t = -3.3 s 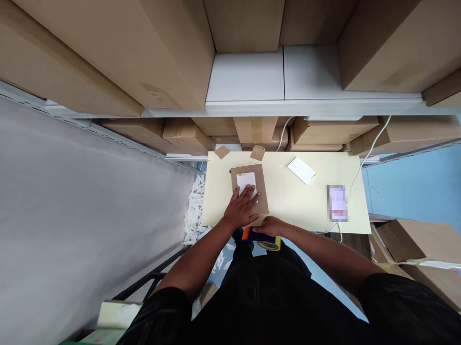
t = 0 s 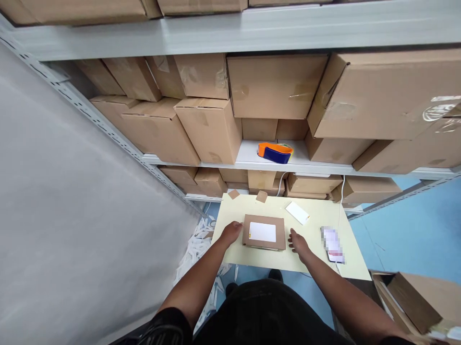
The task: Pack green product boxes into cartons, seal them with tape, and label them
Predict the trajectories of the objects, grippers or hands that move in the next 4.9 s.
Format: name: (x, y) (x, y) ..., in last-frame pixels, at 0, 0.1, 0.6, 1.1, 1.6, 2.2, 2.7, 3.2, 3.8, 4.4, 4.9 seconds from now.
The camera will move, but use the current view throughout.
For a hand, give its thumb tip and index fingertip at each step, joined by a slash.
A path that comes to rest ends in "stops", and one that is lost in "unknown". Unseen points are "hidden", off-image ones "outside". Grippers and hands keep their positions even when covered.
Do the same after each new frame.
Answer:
white adhesive label: (297, 213) (297, 213) (297, 213) (297, 213) (297, 213) (297, 213) (300, 211) (283, 204) (278, 206) stops
stack of white labels: (297, 213) (297, 213) (297, 213) (297, 213) (297, 213) (297, 213) (300, 210) (285, 205) (280, 206) stops
left hand: (243, 224)/(242, 229) (244, 220)/(243, 227) (245, 226)/(243, 229) (241, 231)/(242, 227) (302, 228)/(300, 227) (302, 217)/(302, 217) (301, 210)/(298, 212) (280, 199)/(279, 204) (271, 200)/(269, 202) (269, 201)/(265, 201) (268, 203)/(265, 203)
right hand: (291, 226)/(288, 235) (289, 226)/(286, 234) (287, 231)/(281, 234) (294, 248)/(290, 253) (301, 253)/(300, 259) (321, 248)/(318, 254) (315, 247)/(312, 251) (292, 211)/(291, 200) (289, 214)/(288, 202) stops

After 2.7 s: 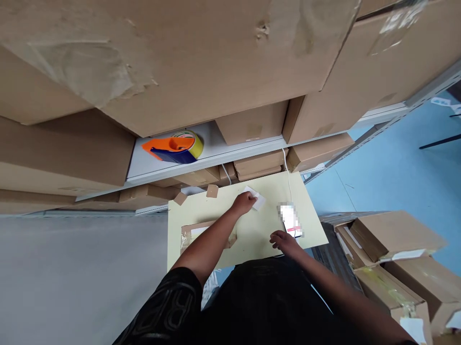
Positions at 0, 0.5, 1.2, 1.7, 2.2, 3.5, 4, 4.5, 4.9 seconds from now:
white adhesive label: (254, 198) (237, 195) (233, 197) (232, 198) (232, 199) (234, 199) (209, 195) (193, 217) (183, 253)
stack of white labels: (254, 198) (239, 196) (236, 198) (235, 199) (236, 200) (238, 200) (247, 200) (254, 199) (254, 199)
left hand: (255, 198)/(252, 201) (230, 193)/(230, 199) (223, 195)/(222, 197) (221, 197)/(219, 197) (221, 199)/(219, 199) (219, 199)/(219, 200) (193, 196)/(196, 201) (176, 243)/(183, 236) (159, 297)/(163, 288)
right hand: (271, 236)/(270, 240) (247, 200)/(247, 186) (247, 204)/(244, 189) (247, 204)/(244, 191) (248, 204)/(243, 192) (248, 204)/(246, 191) (248, 205)/(248, 190) (223, 220)/(223, 215) (166, 261)/(180, 244)

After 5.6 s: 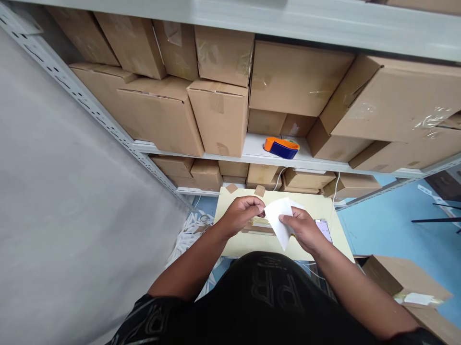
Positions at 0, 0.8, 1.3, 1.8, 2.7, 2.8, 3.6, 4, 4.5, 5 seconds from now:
small brown carton: (259, 224) (259, 224) (259, 224) (259, 224) (259, 224) (259, 224) (259, 224) (263, 218) (260, 218) (294, 211)
white adhesive label: (279, 220) (275, 224) (266, 222) (254, 214) (270, 221) (270, 221) (264, 219) (264, 219) (262, 218) (298, 213)
label backing paper: hidden hidden (264, 230) (221, 228) hidden hidden hidden hidden hidden hidden
left hand: (265, 207)/(264, 212) (269, 215)/(268, 217) (263, 222)/(261, 225) (201, 236)/(200, 240) (258, 218)/(254, 218) (258, 219)/(252, 216) (252, 218)/(253, 216) (255, 219)/(255, 217) (249, 219)/(246, 212) (287, 212)/(282, 200)
right hand: (279, 216)/(277, 217) (272, 216)/(271, 211) (271, 215)/(270, 221) (270, 205)/(270, 210) (281, 217)/(279, 215) (283, 216)/(279, 214) (275, 214)/(271, 213) (276, 219)/(276, 217) (279, 222)/(278, 221) (332, 229)/(325, 227)

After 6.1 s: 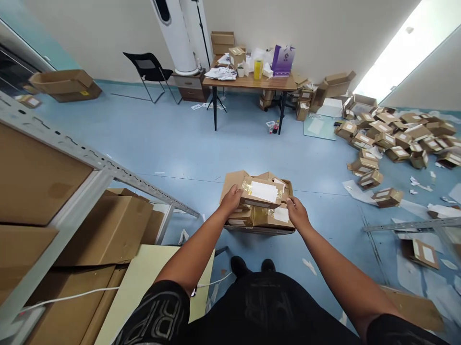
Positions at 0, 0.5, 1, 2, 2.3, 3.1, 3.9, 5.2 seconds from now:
white adhesive label: (264, 192) (258, 184) hidden hidden hidden hidden hidden hidden
left hand: (242, 189)/(240, 186) (216, 214)/(220, 216) (215, 303)/(218, 294) outside outside unknown
right hand: (288, 200)/(286, 199) (276, 204)/(275, 208) (258, 205)/(259, 209) unknown

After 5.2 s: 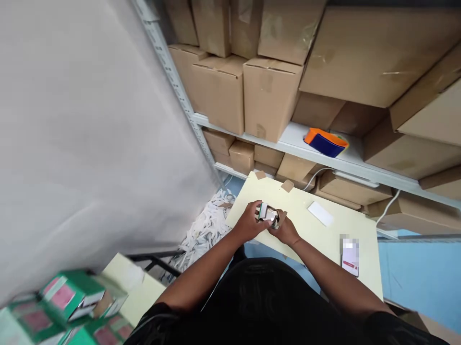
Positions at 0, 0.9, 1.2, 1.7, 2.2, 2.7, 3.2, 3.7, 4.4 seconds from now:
green and pink product box: (269, 216) (284, 206) (284, 207) (285, 209) (311, 197) stops
white bottle: hidden hidden hidden (289, 200) (282, 183) (293, 193) (294, 192) (298, 192) (304, 191)
left hand: (266, 221)/(262, 202) (277, 206)/(281, 203) (282, 213)/(281, 203) (285, 206)/(286, 199) (269, 175)/(268, 166) (301, 194)/(291, 177) (300, 194)/(296, 180) (304, 191)/(302, 179) (312, 183)/(309, 174)
right hand: (269, 227)/(271, 212) (288, 211)/(288, 198) (281, 221)/(287, 200) (279, 216)/(285, 202) (301, 211)/(309, 196) (285, 213)/(293, 199) (291, 211)/(290, 198) (289, 211)/(293, 199) (297, 212)/(297, 199)

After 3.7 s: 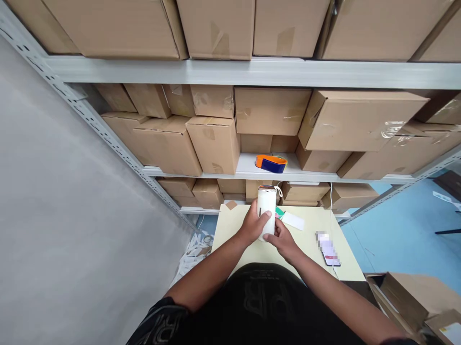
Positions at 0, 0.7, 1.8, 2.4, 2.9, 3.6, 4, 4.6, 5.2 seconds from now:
green and pink product box: (279, 213) (279, 213) (279, 213) (279, 213) (279, 213) (279, 213) (279, 213) (272, 219) (281, 215)
white bottle: (267, 213) (270, 210) (275, 209) (273, 206) (267, 205) (265, 208) (280, 219) (325, 250) (314, 213)
left hand: (270, 211)/(265, 201) (273, 203)/(269, 194) (281, 212)/(274, 198) (279, 206)/(273, 195) (271, 197)/(268, 198) (274, 212)/(263, 199) (283, 230)/(278, 214) (279, 205)/(274, 206) (272, 211)/(272, 215)
right hand: (265, 234)/(265, 220) (271, 232)/(269, 219) (274, 228)/(273, 214) (275, 225)/(272, 212) (275, 216)/(271, 213) (278, 212)/(279, 202) (281, 214)/(285, 202) (329, 241)/(334, 236) (326, 206)/(328, 202)

